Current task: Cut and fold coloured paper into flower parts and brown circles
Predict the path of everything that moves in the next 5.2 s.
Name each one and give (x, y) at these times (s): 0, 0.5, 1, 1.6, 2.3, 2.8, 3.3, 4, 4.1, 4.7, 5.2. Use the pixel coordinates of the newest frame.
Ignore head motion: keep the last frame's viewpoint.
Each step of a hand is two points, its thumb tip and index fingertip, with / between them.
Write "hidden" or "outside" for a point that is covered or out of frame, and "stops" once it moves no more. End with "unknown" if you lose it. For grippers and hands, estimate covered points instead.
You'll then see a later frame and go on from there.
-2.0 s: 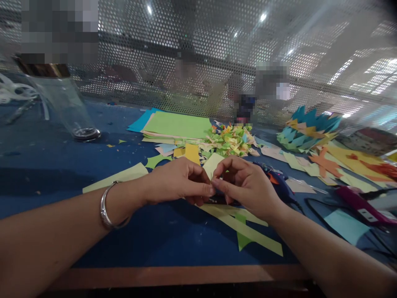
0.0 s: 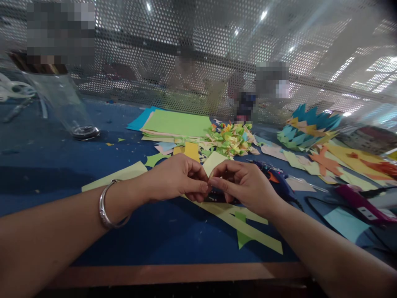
thin rolled yellow paper stem: (208, 181) (211, 181) (214, 178) (213, 174) (215, 170) (214, 172) (215, 169) stops
left hand: (217, 189)/(209, 192) (218, 189)/(209, 195) (219, 176)/(217, 187) (216, 172)/(216, 189) (218, 165)/(214, 173) (214, 163)/(218, 173) (215, 170)/(217, 175) (217, 167)/(214, 163) (217, 167)/(214, 163) (219, 170)/(216, 161) (218, 173)/(216, 161)
right hand: (210, 183)/(213, 183) (212, 179)/(215, 182) (218, 173)/(219, 176) (221, 174)/(219, 175) (221, 169)/(221, 168) (222, 169)/(222, 169) (222, 169)/(222, 168) (222, 168)/(221, 167) (222, 168)/(221, 168) stops

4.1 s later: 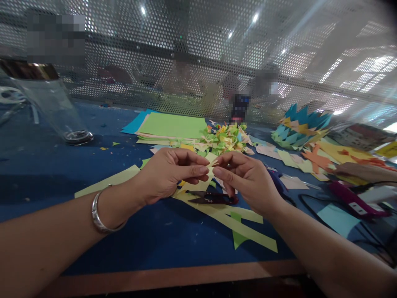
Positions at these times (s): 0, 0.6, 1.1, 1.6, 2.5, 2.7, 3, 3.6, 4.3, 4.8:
thin rolled yellow paper stem: (210, 167) (210, 167) (210, 169) (208, 170) (201, 166) (201, 168) hidden hidden hidden hidden
thin blue stick tool: hidden hidden hidden hidden hidden hidden (213, 166) (213, 150) stops
wide pale yellow paper strip: (205, 178) (205, 178) (205, 178) (205, 178) (207, 170) (205, 162) (192, 175) stops
left hand: (210, 169)/(208, 165) (213, 172)/(209, 163) (212, 175)/(210, 163) (210, 173)/(208, 164) (207, 171)/(206, 164) (210, 174)/(207, 168) (201, 159)/(199, 155) (198, 153)/(196, 150) (202, 159)/(199, 157) (199, 157)/(195, 153)
right hand: (216, 170)/(215, 170) (215, 169)/(215, 171) (215, 168)/(216, 172) (214, 171)/(215, 174) (223, 182)/(219, 180) (223, 176)/(217, 180) (225, 165)/(222, 163) (237, 149)/(234, 149) (235, 149)/(230, 150) (233, 151)/(228, 150)

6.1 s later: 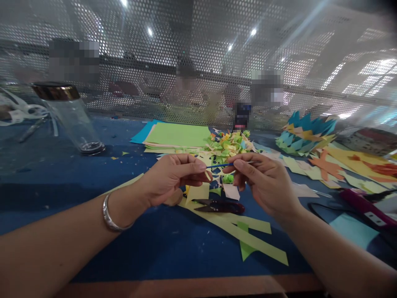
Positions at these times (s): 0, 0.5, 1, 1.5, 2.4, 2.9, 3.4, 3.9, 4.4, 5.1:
thin rolled yellow paper stem: (208, 175) (205, 170) (204, 169) (201, 168) (199, 167) (199, 168) (194, 162) (195, 158) (194, 155) (198, 159)
thin blue stick tool: (220, 165) (220, 164) (218, 166) (218, 169) (217, 170) (216, 174) (218, 170) (219, 168) (219, 164) (219, 164)
left hand: (209, 165)/(205, 172) (208, 165)/(205, 166) (209, 172)/(203, 168) (208, 174)/(204, 157) (206, 173)/(199, 166) (206, 178)/(201, 168) (205, 176)/(200, 164) (206, 174)/(203, 158) (201, 163)/(198, 155) (203, 164)/(199, 159)
right hand: (236, 161)/(231, 162) (235, 162)/(229, 165) (232, 165)/(229, 174) (230, 166)/(231, 177) (227, 169)/(228, 175) (227, 169)/(228, 175) (228, 168)/(227, 172) (231, 165)/(230, 172) (234, 163)/(235, 172) (236, 160)/(238, 175)

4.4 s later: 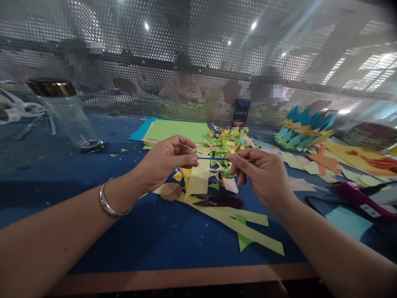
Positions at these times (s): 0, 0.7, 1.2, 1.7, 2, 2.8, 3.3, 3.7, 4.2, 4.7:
thin rolled yellow paper stem: (192, 151) (195, 154) (193, 151) (192, 153) (192, 153) (190, 152) (184, 152) (187, 161) hidden hidden
thin blue stick tool: (216, 159) (216, 159) (218, 155) (218, 154) (218, 154) (217, 152) (219, 153) (215, 166) (211, 169) (208, 169)
small yellow folded paper flower: (177, 176) (177, 176) (177, 176) (177, 176) (177, 176) (177, 176) (177, 176) (177, 176) (180, 173) (192, 159)
left hand: (199, 158)/(195, 150) (200, 159)/(196, 154) (195, 153)/(194, 147) (193, 156)/(193, 150) (195, 156)/(193, 150) (191, 151)/(187, 146) (195, 158)/(189, 154) (196, 167)/(194, 165) (183, 174)/(183, 171) (193, 156)/(194, 153)
right hand: (231, 157)/(232, 167) (233, 155)/(235, 170) (237, 151)/(237, 164) (238, 150)/(240, 165) (239, 151)/(240, 164) (241, 149)/(240, 163) (239, 151)/(240, 163) (225, 165)/(230, 171) (221, 174)/(229, 185) (219, 178)/(217, 170)

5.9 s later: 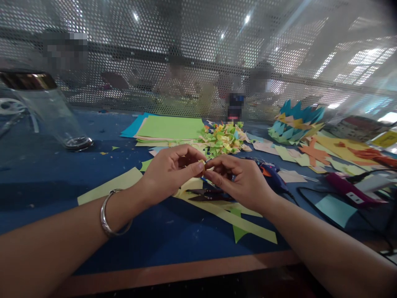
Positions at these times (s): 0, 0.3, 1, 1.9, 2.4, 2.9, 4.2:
left hand: (206, 165)/(207, 162) (208, 166)/(208, 165) (205, 168)/(205, 166) (209, 173)/(205, 167) (208, 170)/(204, 169) (209, 171)/(206, 169) (208, 178)/(207, 167)

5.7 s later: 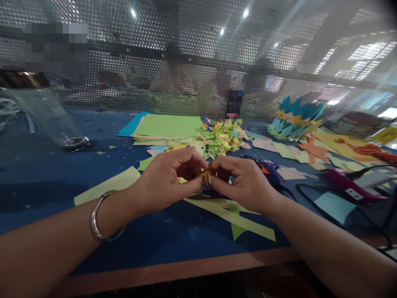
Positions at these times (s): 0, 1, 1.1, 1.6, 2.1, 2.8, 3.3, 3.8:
small yellow folded paper flower: (206, 177) (198, 191) (196, 197) (198, 200) (205, 177) (207, 169) stops
left hand: (203, 179)/(206, 172) (199, 185)/(205, 172) (197, 192)/(205, 177) (203, 184)/(207, 173) (196, 163)/(197, 159) (195, 171)/(203, 171) (195, 172)/(204, 171) (197, 174)/(202, 170)
right hand: (212, 179)/(212, 182) (207, 193)/(201, 187) (206, 198)/(198, 190) (207, 201)/(205, 196) (211, 181)/(208, 175) (211, 175)/(211, 169) stops

